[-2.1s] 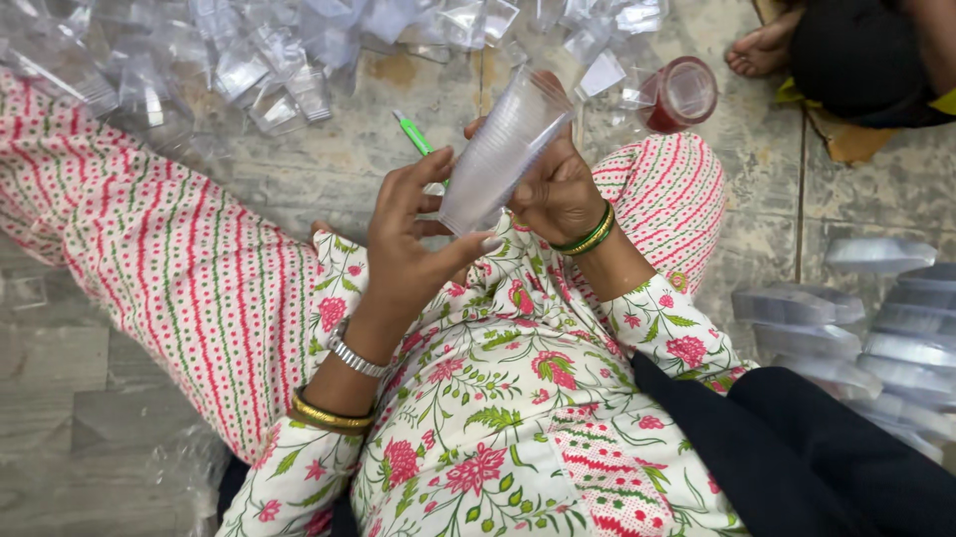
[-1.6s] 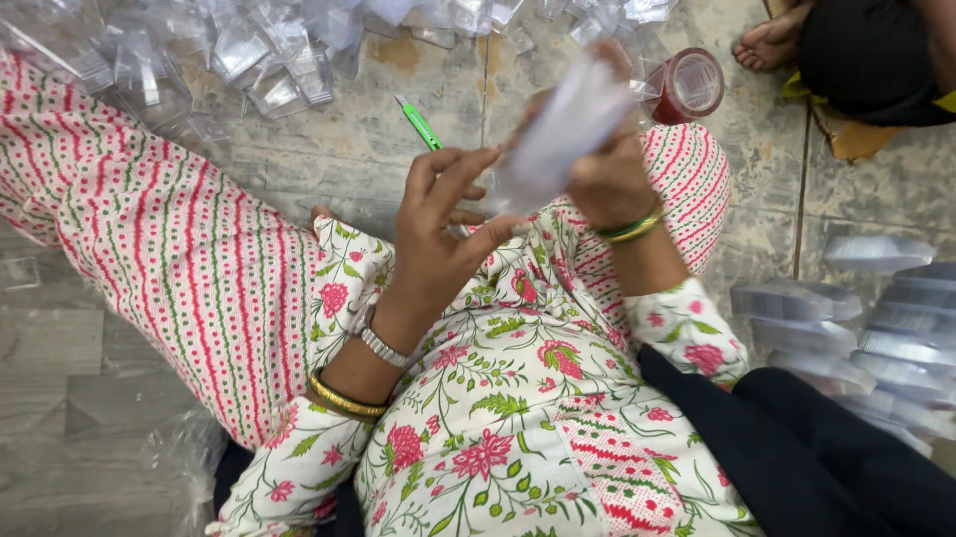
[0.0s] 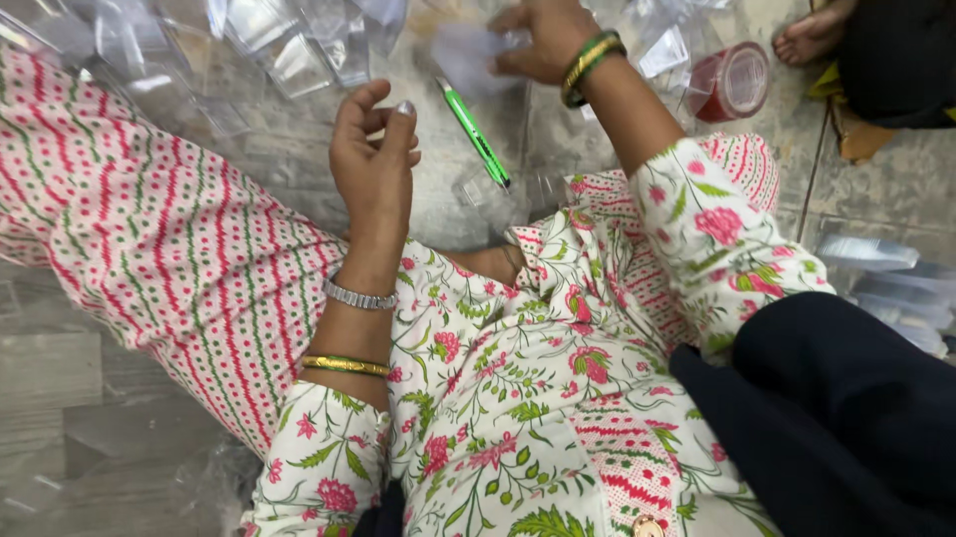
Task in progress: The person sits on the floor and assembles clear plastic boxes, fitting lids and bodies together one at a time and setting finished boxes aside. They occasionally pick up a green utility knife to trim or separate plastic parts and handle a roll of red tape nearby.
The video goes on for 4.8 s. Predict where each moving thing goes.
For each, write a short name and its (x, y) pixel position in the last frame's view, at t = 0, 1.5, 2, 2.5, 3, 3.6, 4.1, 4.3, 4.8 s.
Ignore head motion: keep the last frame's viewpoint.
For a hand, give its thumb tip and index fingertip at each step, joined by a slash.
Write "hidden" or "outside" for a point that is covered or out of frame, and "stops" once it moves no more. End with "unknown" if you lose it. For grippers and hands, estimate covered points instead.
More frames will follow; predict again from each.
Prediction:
stack of clear plastic boxes: hidden (470, 168) (462, 176) (460, 177) (449, 180) (439, 191) (436, 200) (434, 192) (416, 208)
left hand: (404, 108)/(386, 87) (475, 194)/(471, 129) (469, 203)/(464, 143) (465, 206)/(458, 149) (475, 205)/(447, 140) (450, 183)/(433, 147) (449, 200)/(439, 135) (438, 196)/(433, 142) (421, 193)/(414, 157)

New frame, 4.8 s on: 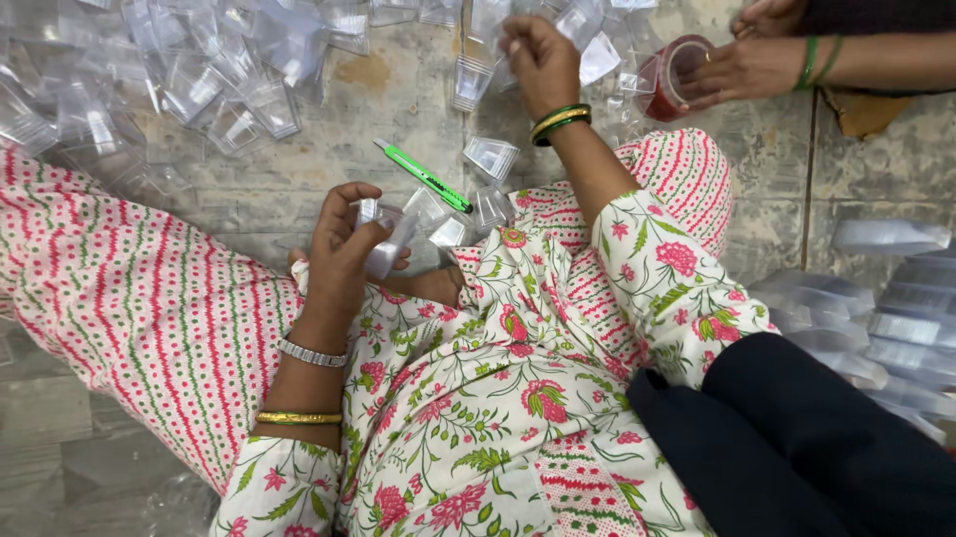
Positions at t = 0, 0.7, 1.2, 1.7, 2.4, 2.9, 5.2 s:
stack of clear plastic boxes: (382, 239) (382, 237) (384, 241) (390, 223) (373, 209) (366, 217) (372, 239)
clear plastic box: hidden (441, 118) (436, 118) (416, 148) (409, 156) (397, 185) hidden
left hand: (385, 224)/(377, 191) (383, 205)/(385, 203) (382, 197)/(389, 203) (406, 195)/(397, 166) (398, 200)/(373, 160) (379, 202)/(358, 166) (375, 209)/(372, 181)
right hand: (510, 36)/(502, 19) (473, 87)/(471, 37) (443, 118)/(441, 93) (445, 151)/(445, 131) (497, 101)/(485, 100) (446, 161)/(433, 154) (599, 92)/(604, 102)

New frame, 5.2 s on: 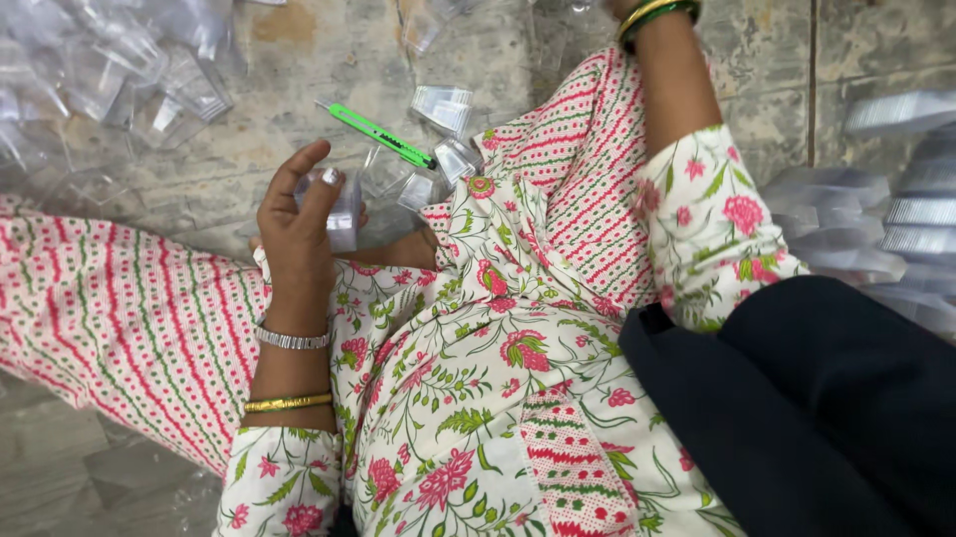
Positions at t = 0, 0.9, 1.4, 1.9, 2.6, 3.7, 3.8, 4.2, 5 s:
stack of clear plastic boxes: (338, 209) (343, 212) (343, 212) (351, 210) (366, 193) (312, 149) (314, 149) (309, 148) (353, 161)
clear plastic box: hidden outside (446, 5) (408, 43) (368, 147) hidden hidden hidden hidden
left hand: (333, 176)/(325, 146) (329, 176)/(331, 144) (333, 180)/(334, 149) (346, 179)/(343, 147) (324, 152)/(352, 124) (250, 92)/(270, 85) (255, 89)/(275, 85) (256, 83)/(276, 86) (320, 92)/(340, 101)
right hand: outside/(570, 9) outside (445, 3)/outside (414, 44)/(412, 18) (414, 149)/(392, 139) (550, 13)/(534, 3) (564, 43)/(564, 21) (547, 49)/(573, 19) (391, 45)/(393, 35)

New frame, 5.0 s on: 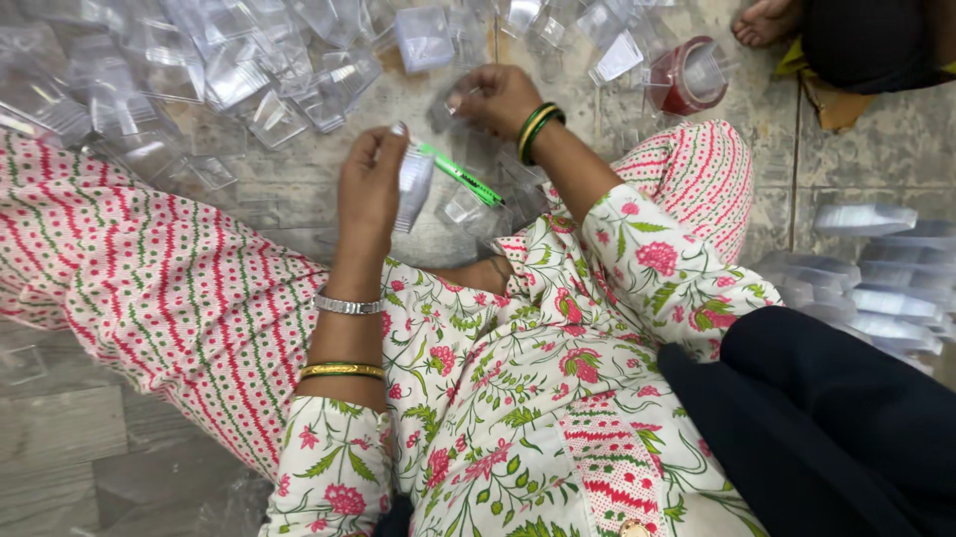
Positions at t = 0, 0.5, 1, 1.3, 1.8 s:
stack of clear plastic boxes: (409, 188) (420, 192) (429, 196) (427, 196) (420, 184)
short stack of clear plastic boxes: (453, 104) (449, 100) (450, 107) (450, 107) (433, 121)
left hand: (398, 124)/(407, 134) (395, 129)/(418, 139) (421, 133)/(436, 139) (419, 136)/(434, 139) (399, 125)/(419, 120)
right hand: (454, 95)/(455, 87) (478, 116)/(470, 102) (488, 127)/(480, 107) (493, 117)/(480, 107) (458, 109)/(444, 91)

